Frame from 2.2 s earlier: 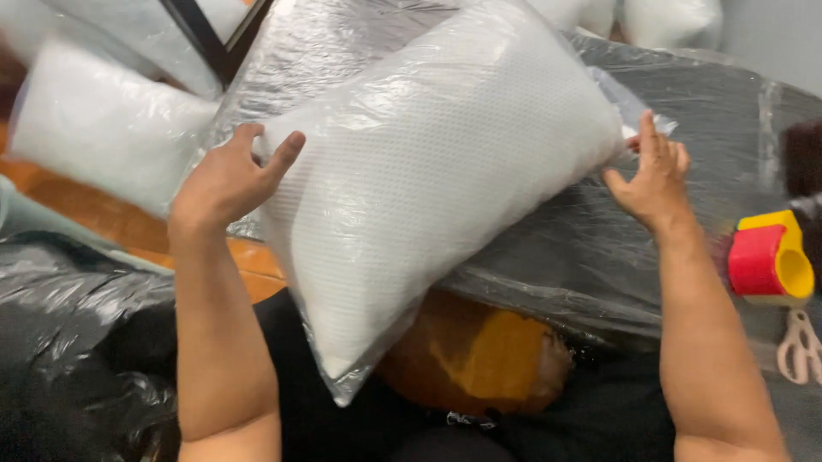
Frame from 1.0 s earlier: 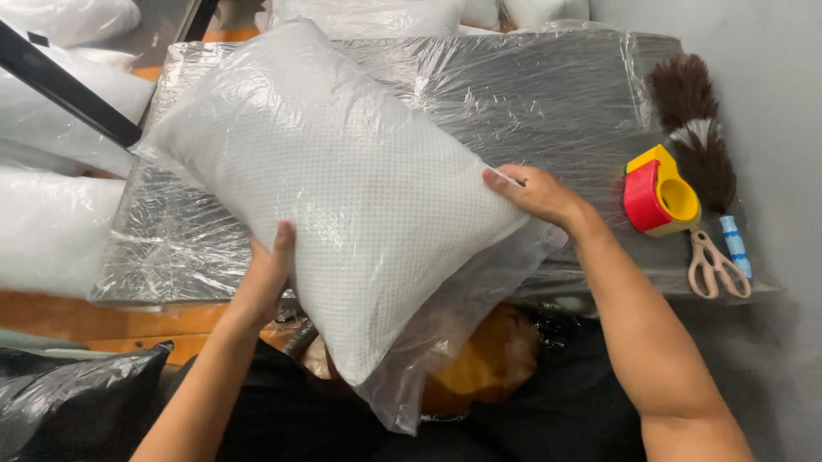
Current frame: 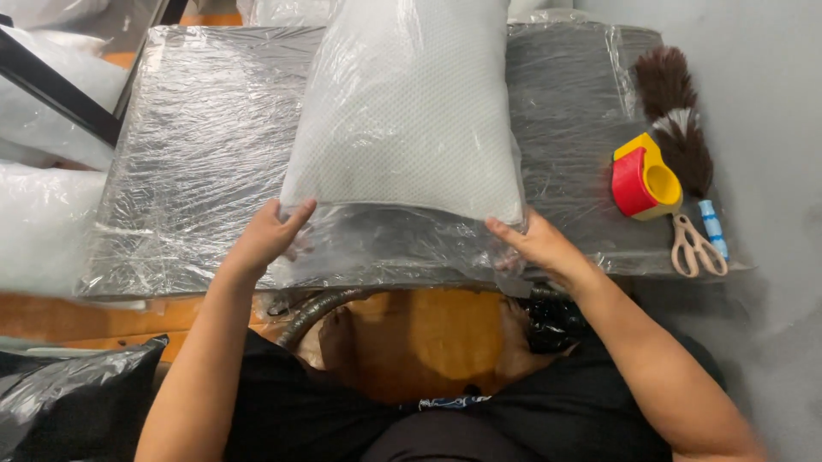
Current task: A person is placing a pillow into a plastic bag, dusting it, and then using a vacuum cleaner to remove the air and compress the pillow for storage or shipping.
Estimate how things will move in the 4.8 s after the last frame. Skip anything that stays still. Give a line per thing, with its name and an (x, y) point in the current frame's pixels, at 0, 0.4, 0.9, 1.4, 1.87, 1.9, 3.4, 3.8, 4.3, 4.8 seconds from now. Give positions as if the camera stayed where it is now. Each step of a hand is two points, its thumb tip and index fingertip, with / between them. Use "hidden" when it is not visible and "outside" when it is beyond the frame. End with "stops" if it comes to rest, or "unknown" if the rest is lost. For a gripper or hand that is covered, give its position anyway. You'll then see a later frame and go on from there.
white pillow in clear plastic bag: (408, 115) (406, 126) (412, 138) (409, 136) (435, 155) (433, 154) (416, 155) stops
grey vacuum hose nozzle: hidden hidden hidden hidden hidden hidden (541, 299) (595, 305) (556, 312) (531, 312)
left hand: (317, 197)/(304, 207) (294, 238)/(288, 241) (285, 275)/(260, 259) (447, 312)/(450, 312) (468, 290)/(480, 298) (473, 292)/(480, 298) (502, 289)/(498, 287) (518, 299)/(503, 295) (513, 285)/(505, 289) (513, 282)/(499, 300)
right hand: (479, 220)/(499, 224) (514, 243)/(520, 248) (529, 267)/(543, 287) (512, 282)/(517, 301) (666, 323)/(655, 325) (679, 321)/(671, 323) (538, 319)/(536, 286) (607, 338)/(581, 296) (565, 321)/(551, 292) (530, 316)/(541, 270)

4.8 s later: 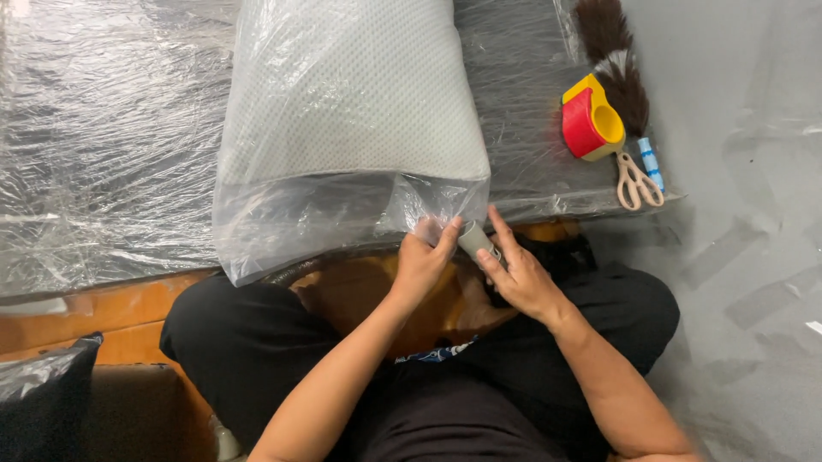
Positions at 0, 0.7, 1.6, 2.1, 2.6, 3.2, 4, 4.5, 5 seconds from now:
left hand: (464, 223)/(452, 243) (457, 234)/(454, 232) (483, 243)/(469, 232) (468, 232)/(474, 228) (471, 236)/(476, 228) (476, 231)/(481, 238) (466, 217)/(468, 224) (468, 226)/(468, 226) (472, 243)/(466, 250)
right hand: (482, 254)/(489, 209) (486, 244)/(489, 212) (480, 238)/(485, 204) (480, 225)/(483, 205) (479, 222)/(479, 208) (483, 213)/(487, 198) (488, 213)/(496, 200) (484, 215)/(498, 191) (485, 216)/(504, 197)

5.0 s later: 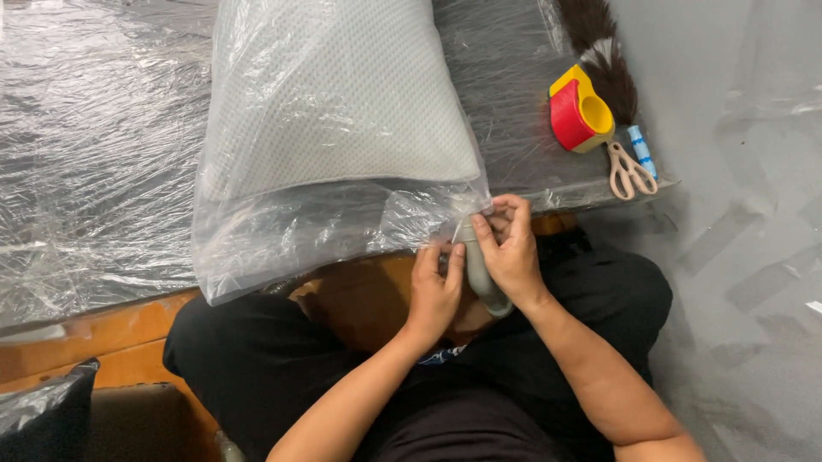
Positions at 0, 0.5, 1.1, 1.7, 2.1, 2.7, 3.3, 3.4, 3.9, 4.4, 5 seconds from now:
grey vacuum hose nozzle: (477, 263) (480, 258) (481, 251) (481, 253) (481, 257) (476, 257) (466, 250) (468, 249) (468, 248) (469, 252) (471, 241)
left hand: (464, 248)/(459, 255) (489, 253)/(456, 220) (483, 246)/(460, 213) (486, 238)/(461, 222) (476, 223)/(457, 222) (468, 220)/(477, 249) (462, 222)/(467, 240) (461, 225)/(455, 231) (459, 223)/(452, 232) (457, 220)/(446, 228) (419, 209)/(417, 224)
right hand: (476, 219)/(494, 199) (477, 219)/(489, 211) (485, 198)/(493, 196) (493, 222)/(484, 215) (488, 229)/(482, 227) (494, 191)/(485, 201) (456, 207)/(461, 226) (452, 206)/(453, 220) (441, 199)/(444, 206) stops

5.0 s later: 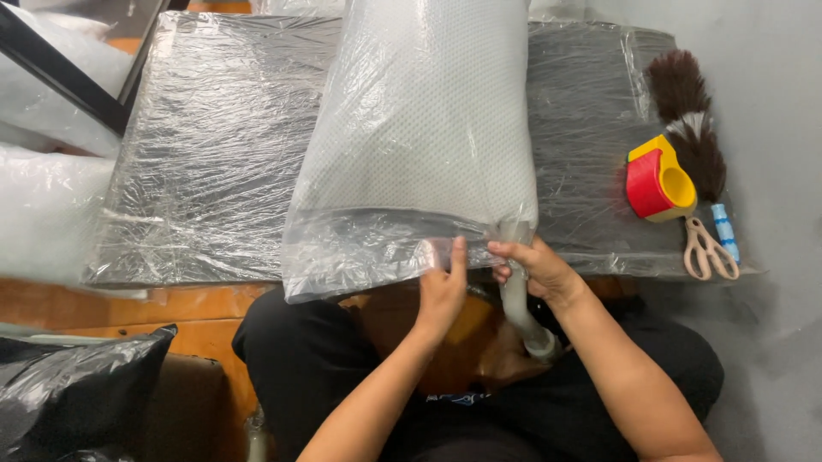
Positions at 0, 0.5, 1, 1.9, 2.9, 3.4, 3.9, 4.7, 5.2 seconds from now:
white pillow in clear plastic bag: (421, 135) (421, 131) (415, 127) hidden (438, 132) (445, 129) (446, 126) (444, 102) (444, 105)
left hand: (470, 245)/(465, 259) (468, 228)/(465, 231) (417, 271)/(425, 274) outside (222, 447)/outside (353, 153)/(319, 169) (381, 130)/(336, 103) (475, 55)/(451, 24) (471, 61)/(446, 33)
right hand: (491, 246)/(493, 243) (480, 255)/(482, 255) (492, 244)/(513, 259) unknown

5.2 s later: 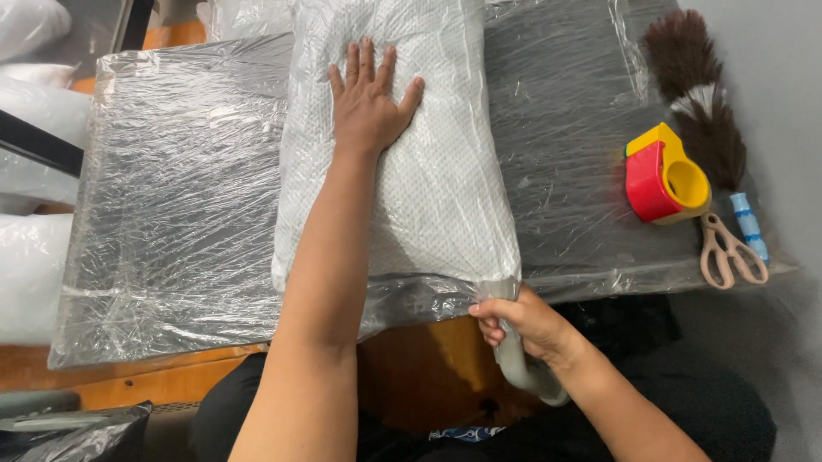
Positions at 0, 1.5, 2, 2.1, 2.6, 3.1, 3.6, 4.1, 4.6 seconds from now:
left hand: (420, 82)/(388, 49) (423, 93)/(391, 61) stops

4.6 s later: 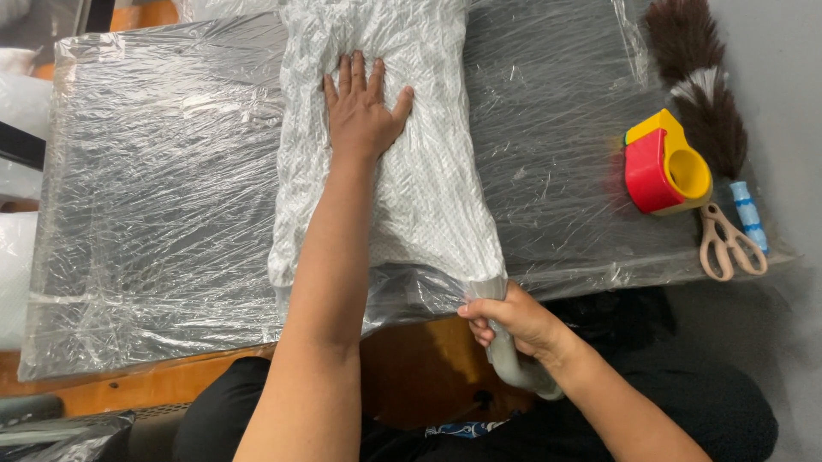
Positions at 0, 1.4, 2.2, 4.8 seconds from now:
left hand: (409, 89)/(376, 62) (440, 46)/(408, 7) (438, 55)/(406, 30) unknown
right hand: (464, 313)/(474, 315) (468, 319)/(475, 317) (473, 317)/(474, 312) (478, 324)/(469, 311)

